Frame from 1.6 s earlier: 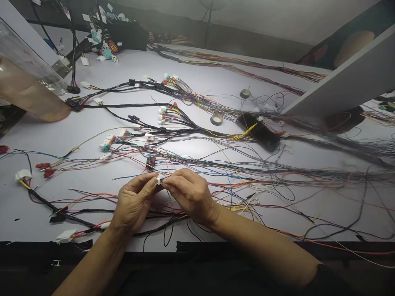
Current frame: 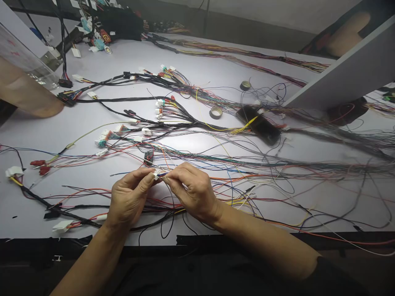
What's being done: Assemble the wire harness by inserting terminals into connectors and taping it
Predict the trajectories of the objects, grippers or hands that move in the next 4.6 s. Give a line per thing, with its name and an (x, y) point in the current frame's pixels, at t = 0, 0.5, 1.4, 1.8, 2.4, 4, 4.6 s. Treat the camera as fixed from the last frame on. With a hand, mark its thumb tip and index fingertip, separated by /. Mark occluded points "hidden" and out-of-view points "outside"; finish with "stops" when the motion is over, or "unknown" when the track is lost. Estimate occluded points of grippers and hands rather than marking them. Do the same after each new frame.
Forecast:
white connector with wire bundle: (159, 175) (160, 176) (155, 174) (153, 156) (166, 179) (158, 137) (158, 138)
left hand: (155, 177)/(151, 171) (155, 177)/(152, 172) (150, 175)/(147, 168) (128, 142)/(125, 136) (145, 153)/(154, 166) unknown
right hand: (167, 179)/(163, 183) (167, 181)/(163, 181) (152, 182)/(157, 174) (180, 175)/(188, 182) (178, 182)/(183, 186) (181, 144)/(178, 153) (181, 144)/(180, 155)

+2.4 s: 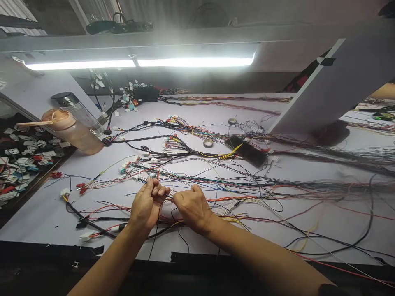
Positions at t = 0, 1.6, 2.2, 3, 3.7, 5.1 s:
white connector with wire bundle: (165, 194) (162, 163) (162, 164) (163, 164) (164, 165) (155, 180)
right hand: (175, 199)/(180, 203) (178, 167)/(176, 175) (178, 168)/(178, 176) (179, 169)/(178, 178) (179, 169)/(179, 180) (162, 186)/(162, 191)

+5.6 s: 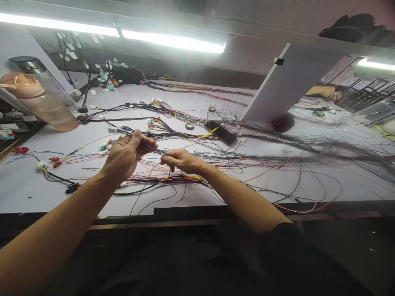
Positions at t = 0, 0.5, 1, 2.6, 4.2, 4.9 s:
white connector with wire bundle: (151, 146) (163, 140) (177, 133) (174, 141) (181, 139) (182, 139)
long thin black wire: hidden (159, 168) (161, 174) hidden (153, 176) hidden
left hand: (142, 127)/(151, 141) (155, 171)/(157, 167) (150, 183)/(155, 177) unknown
right hand: (160, 159)/(165, 168) (168, 151)/(165, 159) (181, 144)/(177, 152) (173, 150)/(174, 157) (180, 147)/(179, 155) (180, 147)/(180, 155)

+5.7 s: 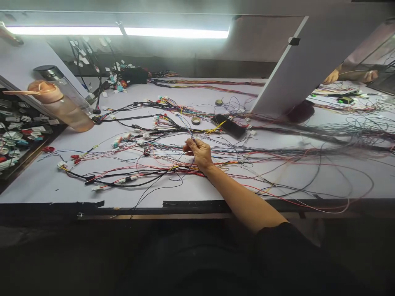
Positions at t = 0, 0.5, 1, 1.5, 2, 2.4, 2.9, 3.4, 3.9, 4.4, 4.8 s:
white connector with wire bundle: (190, 134) (176, 132) (174, 156) (156, 146) (145, 137) (152, 129) (158, 129) (156, 140) (153, 146) (149, 142) (149, 137)
right hand: (188, 139)/(184, 143) (181, 145)/(180, 149) (174, 157)/(172, 161) (174, 161)/(173, 164) (171, 145)/(170, 145) (141, 129)/(151, 139) (144, 127)/(155, 135) (147, 138)/(157, 150) (163, 157)/(165, 165) (168, 162)/(171, 168) (150, 141)/(152, 148)

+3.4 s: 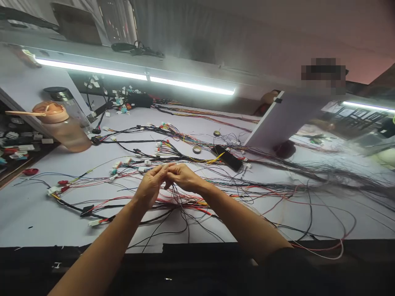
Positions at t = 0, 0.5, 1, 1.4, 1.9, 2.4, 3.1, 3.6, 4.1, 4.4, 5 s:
white connector with wire bundle: (168, 174) (161, 177) (157, 173) (159, 169) (172, 168) (173, 172) (176, 173) (176, 174) (169, 170) (168, 169) (172, 169)
roll of black tape: (197, 149) (197, 149) (197, 149) (197, 149) (197, 149) (197, 149) (197, 149) (197, 149) (197, 149) (191, 161) (179, 177)
left hand: (169, 167)/(174, 165) (150, 160)/(154, 161) (166, 174)/(170, 179) (171, 177)/(174, 176) (176, 179)/(177, 184) (176, 181)/(180, 187) (176, 184)/(182, 191) (176, 183)/(182, 190) (172, 181)/(177, 185) (173, 179)/(178, 178) (167, 179)/(177, 190)
right hand: (160, 172)/(166, 184) (170, 190)/(170, 198) (174, 195)/(174, 200) (161, 173)/(160, 179) (171, 164)/(167, 172) (194, 152)/(193, 152) (164, 165)/(162, 164) (178, 145)/(176, 146) (197, 151)/(198, 151) (193, 162)/(193, 164) (181, 180)/(182, 182)

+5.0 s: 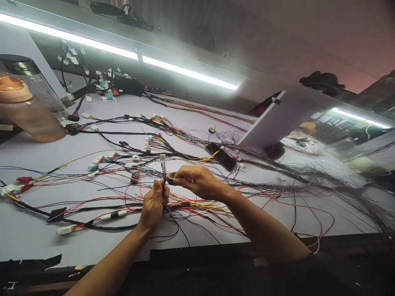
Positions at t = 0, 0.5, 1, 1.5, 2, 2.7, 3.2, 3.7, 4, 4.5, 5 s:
white connector with wire bundle: (164, 169) (166, 171) (162, 170) (157, 171) (159, 176) (158, 172) (161, 174) (172, 178) (178, 181) (176, 175) (173, 170)
roll of black tape: (172, 178) (172, 180) (175, 182) (178, 183) (176, 186) (180, 177) (171, 178) (171, 180) (171, 188) (162, 185) (175, 181)
left hand: (158, 181)/(168, 193) (167, 185)/(171, 195) (163, 183)/(171, 187) (170, 185)/(170, 185) (171, 189)/(169, 195) (158, 181)/(169, 182) (164, 184)/(168, 196) unknown
right hand: (174, 183)/(175, 184) (173, 184)/(174, 187) (177, 185)/(178, 188) (178, 187)/(177, 188) (180, 191)/(181, 194) (178, 178)/(180, 183) (165, 181)/(169, 182) (169, 187)/(167, 187) (180, 175)/(175, 187) (165, 187)/(160, 187) (170, 195)/(175, 195)

